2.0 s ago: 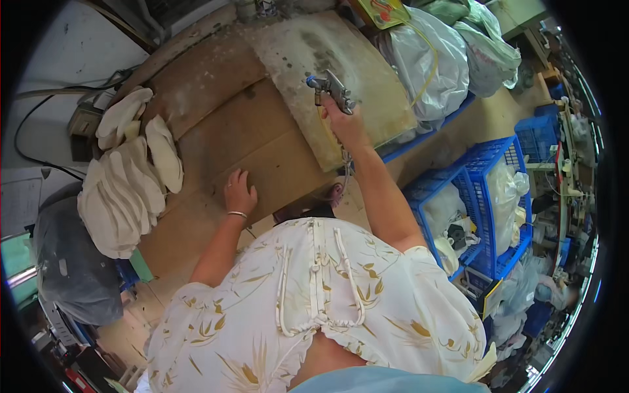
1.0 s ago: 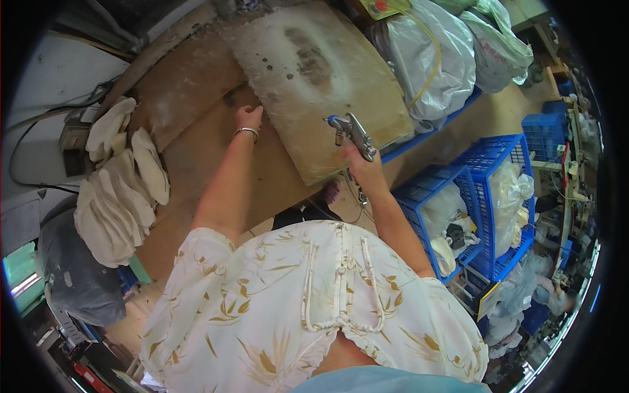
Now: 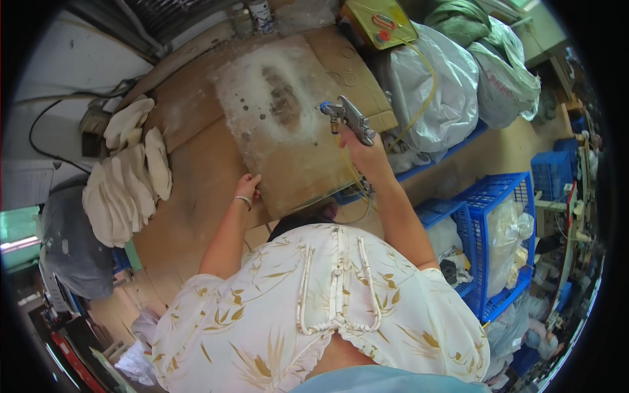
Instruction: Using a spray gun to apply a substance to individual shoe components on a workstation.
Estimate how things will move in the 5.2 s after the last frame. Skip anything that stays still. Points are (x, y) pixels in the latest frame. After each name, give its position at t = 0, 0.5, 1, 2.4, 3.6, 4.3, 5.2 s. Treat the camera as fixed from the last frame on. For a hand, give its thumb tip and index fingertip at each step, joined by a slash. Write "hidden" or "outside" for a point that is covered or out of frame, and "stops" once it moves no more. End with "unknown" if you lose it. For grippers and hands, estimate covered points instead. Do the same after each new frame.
silver spray gun with blue nozzle: (351, 119) (345, 129) (376, 153) (311, 75) (294, 17) outside outside
left hand: (260, 174)/(258, 179) (254, 177)/(254, 178) (260, 168)/(260, 169) (269, 194)/(260, 194) (266, 192)/(262, 195) stops
right hand: (343, 127)/(345, 141) (337, 135)/(339, 151) (369, 159)/(368, 170) (307, 87)/(311, 92) (290, 25)/(294, 32) outside/(282, 1) outside

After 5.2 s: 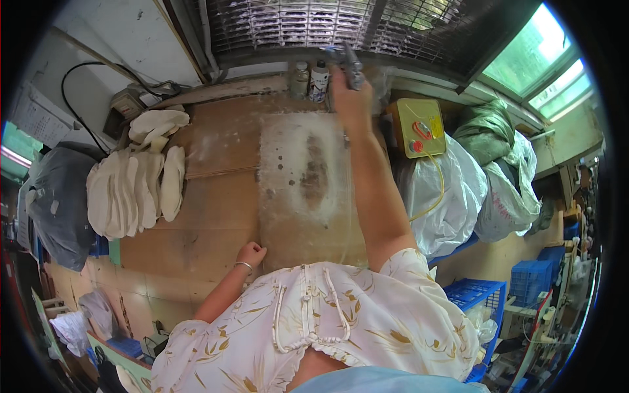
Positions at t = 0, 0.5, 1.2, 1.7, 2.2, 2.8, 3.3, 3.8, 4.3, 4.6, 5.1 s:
silver spray gun with blue nozzle: (349, 67) (346, 55) (438, 88) (454, 60) (484, 82) (399, 184) (350, 215) (393, 225) (385, 233) (381, 231) (386, 196)
stained translucent work mat: (310, 189) (310, 189) (310, 189) (310, 189) (310, 189) (310, 189) (310, 189) (310, 189) (305, 199) stops
left hand: (265, 250)/(260, 253) (264, 251)/(258, 253) (265, 250)/(258, 251) (265, 250)/(257, 251) (265, 251)/(258, 253) (264, 249)/(258, 245) (267, 243)/(261, 237) (260, 243)/(256, 237) (257, 248)/(251, 238) (248, 261)/(245, 252) (258, 189)/(253, 180)
right hand: (333, 73)/(337, 78) (329, 64)/(333, 70) (423, 90)/(425, 93) (399, 63)/(393, 64) (432, 85)/(424, 82) (394, 193)/(390, 196) (346, 216)/(347, 216) (386, 227)/(382, 229) (384, 235)/(381, 233) (380, 236)/(377, 234) (383, 197)/(378, 201)

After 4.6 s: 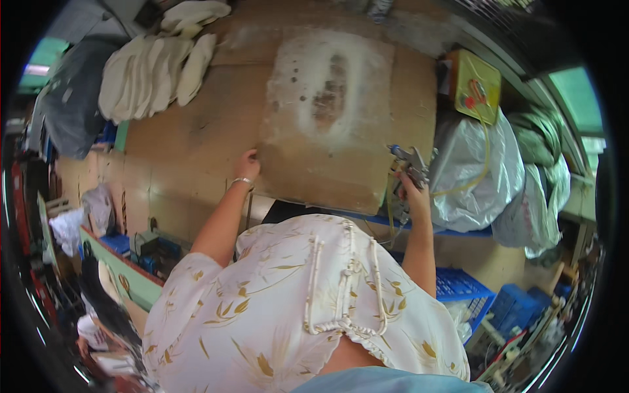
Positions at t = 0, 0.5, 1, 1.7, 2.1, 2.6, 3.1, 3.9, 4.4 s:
silver spray gun with blue nozzle: (412, 165) (427, 133) (417, 126) (398, 119) (376, 112) stops
plastic bottle with white label and black cap: (379, 9) (379, 9) (383, 0) (398, 20) (381, 97) (374, 86) (380, 63) (371, 48) (406, 106)
left hand: (256, 162)/(256, 153) (287, 86)/(284, 77) (393, 6)/outside (397, 21)/(389, 2) (322, 100)/(316, 77) (283, 154)/(279, 135) (282, 156)/(280, 139) stops
right hand: (406, 175)/(403, 173) (421, 138)/(413, 141) (410, 152)/(428, 155) (394, 87)/(434, 72) (386, 117)/(398, 89) (397, 82)/(388, 69) (404, 61)/(398, 53) (395, 49)/(387, 39) (382, 128)/(394, 113)

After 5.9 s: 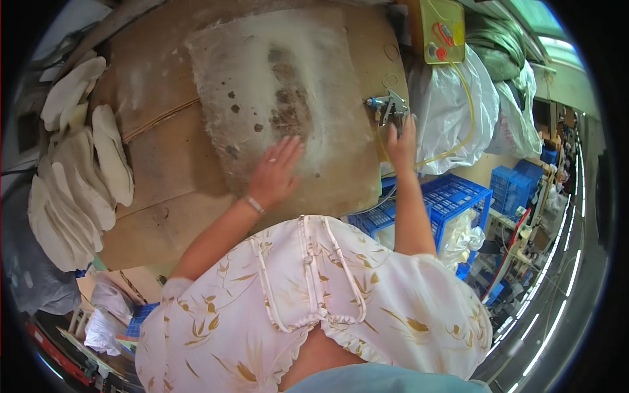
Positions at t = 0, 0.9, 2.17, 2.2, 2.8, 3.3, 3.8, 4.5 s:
silver spray gun with blue nozzle: (392, 105) (392, 105) (395, 110) (393, 107) (421, 176) (397, 194) (388, 189) (396, 193)
left hand: (299, 174)/(301, 147) (325, 136)/(336, 113) (320, 137)/(322, 114) (323, 155)/(328, 133) (329, 166)/(330, 142) (326, 159)/(325, 134) (198, 188)/(190, 175) (64, 233)/(64, 235)
right hand: (393, 126)/(406, 111) (335, 186)/(343, 162) (392, 134)/(403, 127) (391, 133)/(401, 125) (417, 194)/(413, 177) (396, 208)/(390, 191) (383, 201)/(379, 186) (386, 201)/(385, 185)

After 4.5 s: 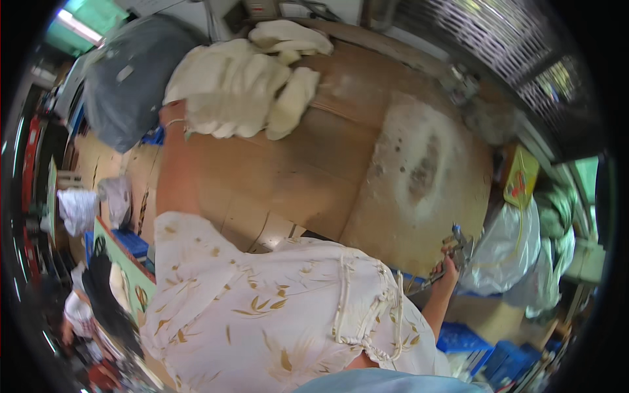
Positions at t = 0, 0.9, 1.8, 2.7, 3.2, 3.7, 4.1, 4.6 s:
silver spray gun with blue nozzle: (460, 248) (468, 277) (459, 247) (449, 240) (454, 235) (455, 240) (477, 231) (508, 202)
white shoe insole: (187, 90) (435, 137) (414, 168) stops
left hand: (183, 101)/(177, 103) (418, 144)/(413, 141) (399, 205)/(396, 209) stops
right hand: (447, 258)/(450, 248) (455, 285)/(457, 275) (450, 258)/(448, 256) (441, 249)/(441, 251) (446, 244)/(446, 247) (446, 249)/(444, 252) (470, 241)/(463, 239) (502, 209)/(494, 209)

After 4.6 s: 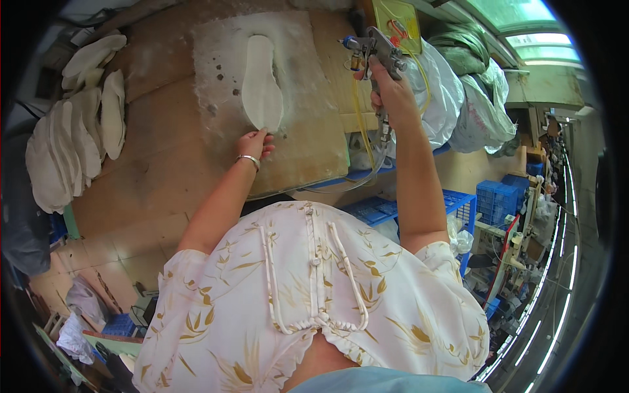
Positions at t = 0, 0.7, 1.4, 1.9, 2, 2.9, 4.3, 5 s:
silver spray gun with blue nozzle: (378, 52) (363, 59) (356, 38) (345, 24) (344, 23) (344, 20) (340, 20) (337, 20)
right hand: (373, 63)/(364, 70) (356, 69)/(349, 79) (347, 42)/(345, 57) (337, 29)/(335, 43) (337, 28)/(335, 43) (336, 27)/(333, 38) (332, 28)/(331, 41) (329, 27)/(329, 40)

